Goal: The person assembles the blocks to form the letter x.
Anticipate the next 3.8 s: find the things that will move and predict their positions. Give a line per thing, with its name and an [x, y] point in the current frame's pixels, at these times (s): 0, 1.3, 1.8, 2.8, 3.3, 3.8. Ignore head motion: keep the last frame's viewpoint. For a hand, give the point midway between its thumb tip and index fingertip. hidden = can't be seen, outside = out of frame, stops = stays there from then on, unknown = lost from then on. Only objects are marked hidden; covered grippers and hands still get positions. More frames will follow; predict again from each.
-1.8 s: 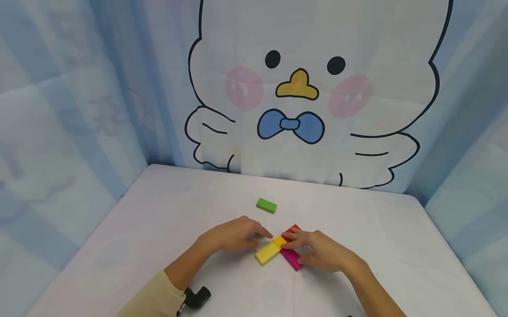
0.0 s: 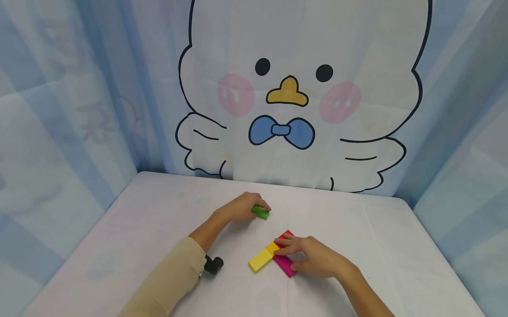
green rectangular block: [260, 212] [261, 218] [260, 223] [261, 232] [261, 236] [263, 237]
left hand: [265, 212] [266, 218] [266, 223] [267, 233] [266, 237] [267, 238]

